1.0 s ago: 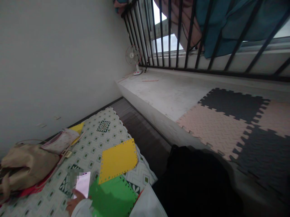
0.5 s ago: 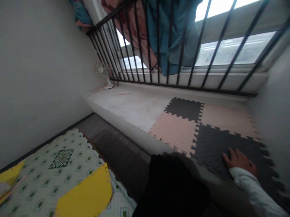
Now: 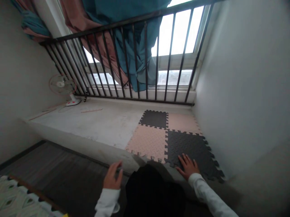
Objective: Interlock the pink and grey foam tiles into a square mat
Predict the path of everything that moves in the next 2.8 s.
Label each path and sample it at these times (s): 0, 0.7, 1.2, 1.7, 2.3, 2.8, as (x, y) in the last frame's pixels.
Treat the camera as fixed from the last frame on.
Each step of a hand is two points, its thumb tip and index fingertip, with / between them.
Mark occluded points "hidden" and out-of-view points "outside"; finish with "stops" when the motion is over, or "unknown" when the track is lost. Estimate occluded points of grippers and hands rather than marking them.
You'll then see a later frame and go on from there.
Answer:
pink foam tile: (148, 142) (145, 143) (144, 146) (130, 125) (132, 109) (153, 123)
left hand: (133, 162)/(134, 157) (160, 158)/(160, 155) (159, 157)/(159, 153) (119, 116)/(119, 115) (133, 117)/(136, 111) (162, 132)/(165, 129)
right hand: (178, 166)/(179, 155) (182, 165)/(178, 161) (185, 177)/(178, 168) (184, 176)/(178, 169) (187, 152)/(188, 144) (185, 152)/(189, 146)

